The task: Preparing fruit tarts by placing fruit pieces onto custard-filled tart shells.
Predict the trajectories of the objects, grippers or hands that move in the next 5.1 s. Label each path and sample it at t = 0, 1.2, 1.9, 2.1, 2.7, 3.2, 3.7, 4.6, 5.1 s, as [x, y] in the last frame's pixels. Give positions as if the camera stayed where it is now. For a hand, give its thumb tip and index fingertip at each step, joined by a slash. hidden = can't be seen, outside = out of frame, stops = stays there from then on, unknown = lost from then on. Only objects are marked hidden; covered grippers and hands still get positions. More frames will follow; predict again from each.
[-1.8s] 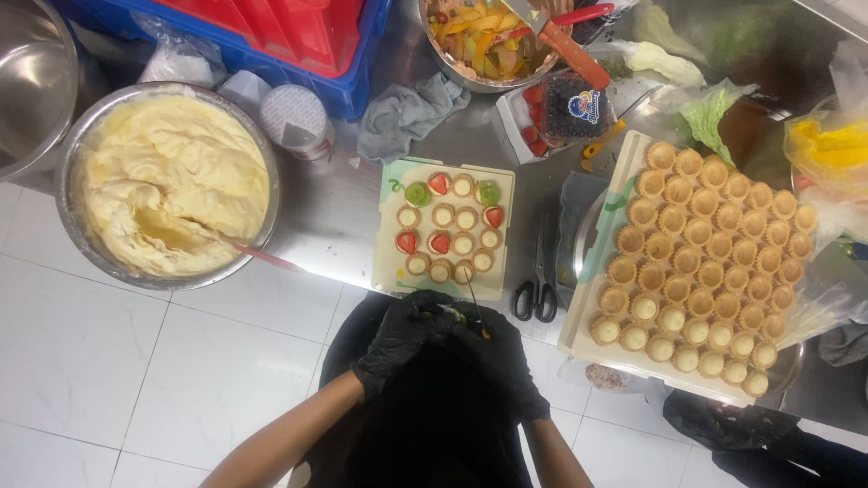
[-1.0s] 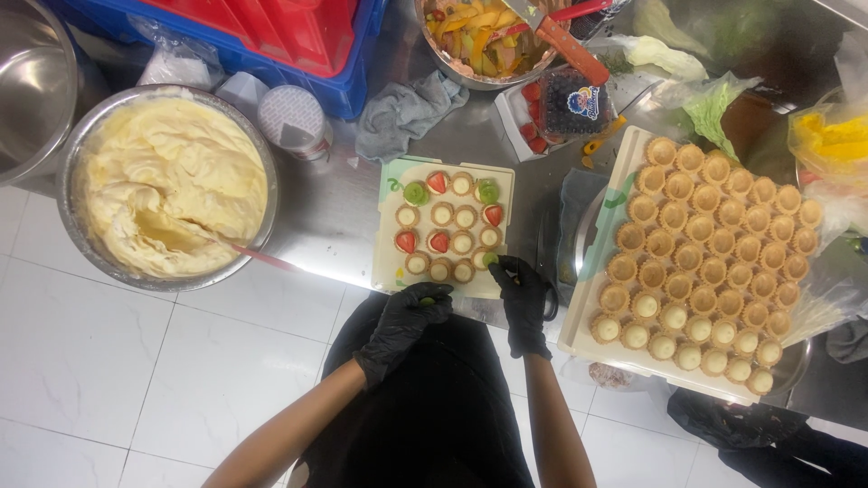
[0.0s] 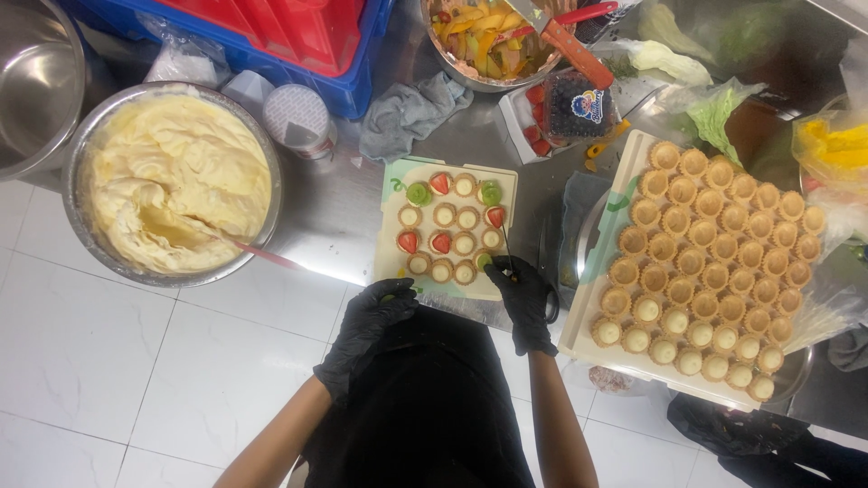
small knife with orange handle: [509, 253] [433, 288] [420, 320] [420, 332] [391, 340] [406, 358] [459, 335] [447, 299] [461, 283]
green grape half: hidden [407, 293] [413, 319] [405, 322] [405, 360] [382, 327] [420, 330] [432, 317] [443, 294]
left hand: [405, 306]/[410, 284] [407, 303]/[419, 280] [411, 322]/[417, 306] [405, 324]/[409, 310] [403, 368]/[403, 346] [381, 332]/[383, 292] [419, 341]/[416, 306] [422, 329]/[433, 309] [426, 311]/[429, 289]
right hand: [487, 269]/[492, 264] [443, 326]/[429, 300] [431, 346]/[427, 296] [425, 354]/[422, 302] [417, 368]/[406, 326] [428, 383]/[418, 327] [440, 367]/[448, 326] [437, 329]/[438, 307] [443, 301]/[442, 288]

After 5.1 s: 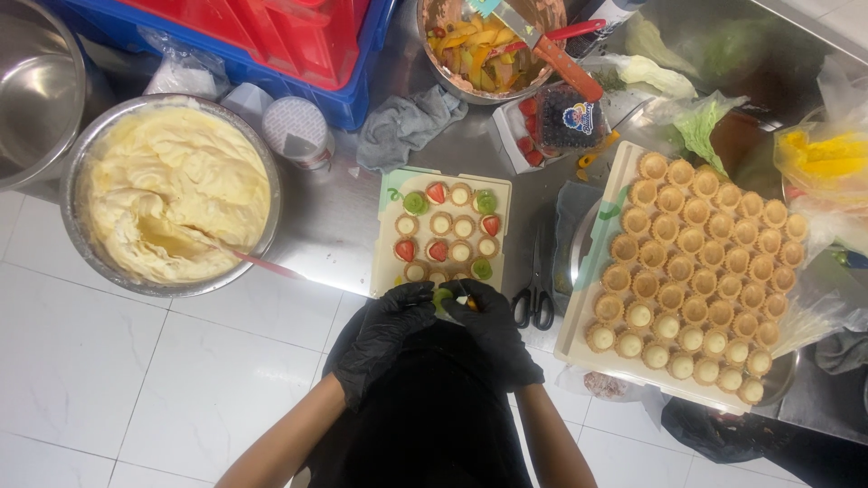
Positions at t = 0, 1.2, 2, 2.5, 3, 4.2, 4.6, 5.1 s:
small knife with orange handle: [461, 287] [419, 252] [442, 246] [451, 264] [448, 269] [435, 266] [433, 261] [527, 326]
green grape half: [443, 298] [417, 273] [436, 269] [447, 283] [444, 286] [438, 278] stops
left hand: [427, 315]/[430, 293] [379, 308]/[383, 289] [381, 308]/[384, 290] [382, 308]/[386, 289] [379, 310]/[383, 291] [380, 311]/[383, 290] [380, 311]/[384, 292] [389, 299]/[392, 283]
right hand: [444, 305]/[442, 292] [418, 277]/[426, 264] [436, 276]/[444, 263] [447, 290]/[453, 276] [442, 295]/[449, 280] [439, 283]/[447, 272] [439, 280]/[446, 267] [512, 335]/[522, 317]

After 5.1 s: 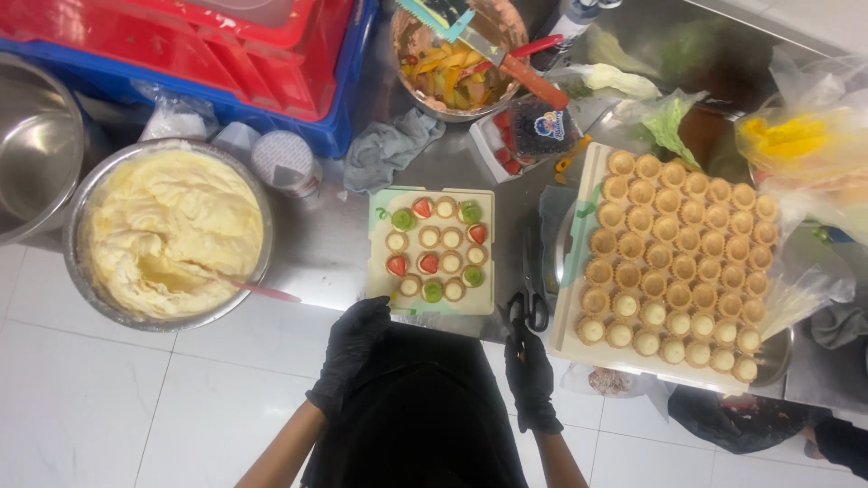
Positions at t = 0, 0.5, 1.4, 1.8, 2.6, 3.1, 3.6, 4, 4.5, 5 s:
small knife with orange handle: [522, 332] hidden hidden [373, 282] hidden hidden [345, 195] [360, 201] [362, 206] [375, 188]
clear plastic blueberry box: [541, 127] [525, 120] [433, 255] [340, 324] [318, 268] [309, 244] [324, 239] [327, 238] [324, 231] [324, 231]
left hand: [384, 318]/[386, 303] [521, 143]/[506, 141] [407, 291]/[416, 277] [334, 351]/[350, 338] [313, 296]/[320, 294] [312, 312]/[305, 297] [323, 260]/[315, 250] [314, 247]/[305, 229] [310, 233]/[289, 203] [309, 238]/[298, 209]
right hand: [508, 342]/[516, 324] [501, 382]/[511, 365] [485, 382]/[478, 361] [372, 311]/[382, 290] [331, 253]/[345, 263] [321, 237]/[333, 255] [342, 227]/[333, 214] [353, 216]/[349, 214] [356, 232]/[349, 226] [357, 226]/[351, 217]

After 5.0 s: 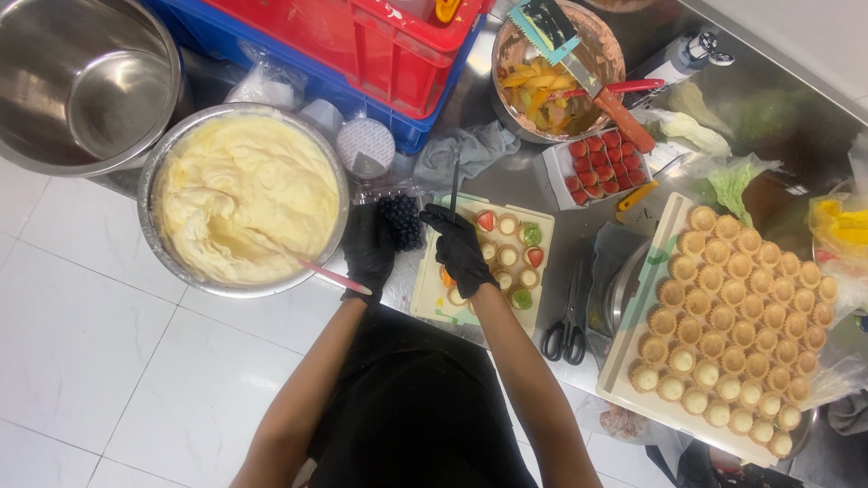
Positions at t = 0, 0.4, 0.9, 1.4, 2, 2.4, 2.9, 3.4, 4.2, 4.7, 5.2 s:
small knife with orange handle: [454, 187] [444, 185] [440, 177] [435, 180] [437, 171] [435, 192] [449, 211] [498, 236] [442, 205] [447, 196] [448, 197]
clear plastic blueberry box: [399, 221] [398, 218] [387, 241] [384, 240] [384, 234] [382, 232] [381, 229] [381, 229] [386, 218] [382, 216] [382, 225]
left hand: [379, 224]/[377, 193] [379, 224]/[371, 192] [380, 220]/[359, 184] [391, 232]/[364, 201] [392, 230]/[362, 198] [390, 233]/[370, 210] [397, 225]/[391, 223] [405, 224]/[396, 214] [414, 223]/[390, 217] [402, 224]/[396, 219] [388, 247]/[372, 219]
right hand: [429, 222]/[422, 211] [421, 195]/[421, 175] [415, 177]/[417, 183] [414, 171]/[415, 189] [415, 192]/[413, 185] [411, 213]/[419, 185] [429, 232]/[430, 200] [472, 266]/[472, 240] [423, 232]/[424, 204] [427, 227]/[426, 203] [430, 226]/[427, 205]

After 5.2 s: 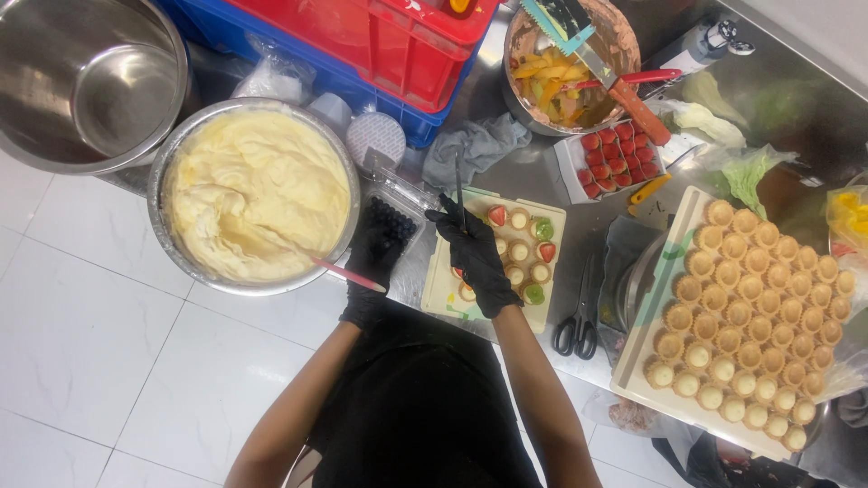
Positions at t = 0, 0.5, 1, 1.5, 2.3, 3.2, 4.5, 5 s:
small knife with orange handle: [460, 194] [460, 193] [458, 195] [457, 203] [455, 196] [452, 200] [548, 308] [537, 349]
blueberry: hidden hidden hidden hidden hidden hidden [500, 328] [534, 347]
left hand: [398, 245]/[382, 216] [403, 228]/[399, 212] [407, 225]/[405, 220] [406, 228]/[404, 220] [373, 259]/[374, 251] [381, 216]/[385, 208] [495, 343]/[498, 323] [530, 346]/[541, 335]
right hand: [441, 224]/[438, 202] [440, 224]/[438, 199] [439, 227]/[436, 202] [438, 228]/[437, 200] [438, 225]/[434, 201] [435, 229]/[432, 204] [513, 326]/[509, 298] [520, 392]/[529, 328]

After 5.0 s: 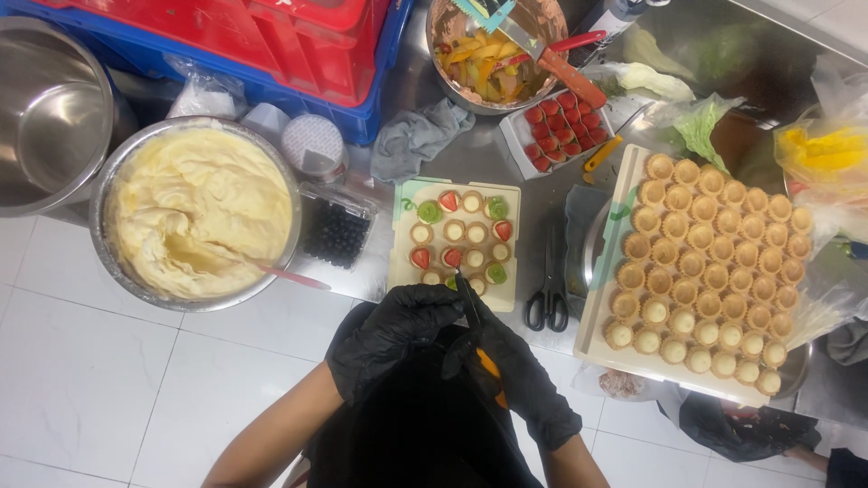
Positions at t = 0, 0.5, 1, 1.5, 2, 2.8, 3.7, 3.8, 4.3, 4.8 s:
small knife with orange handle: [473, 316] [477, 318] [474, 360] [485, 315] [452, 313] [450, 322] [507, 232] [497, 219] [485, 211] [502, 208]
left hand: [453, 310]/[466, 299] [464, 322]/[477, 318] [454, 320]/[466, 314] [449, 314]/[458, 307] [435, 317]/[444, 299] [438, 325]/[440, 305] [393, 276]/[408, 262] [397, 277]/[412, 263] [395, 280]/[412, 265] [405, 285]/[418, 269]
right hand: [461, 360]/[463, 297] [477, 364]/[470, 305] [485, 351]/[470, 332] [467, 331]/[479, 293] [456, 320]/[458, 285] [459, 327]/[461, 288] [492, 250]/[509, 221] [487, 236]/[503, 208] [484, 233]/[496, 203] [491, 226]/[508, 199]

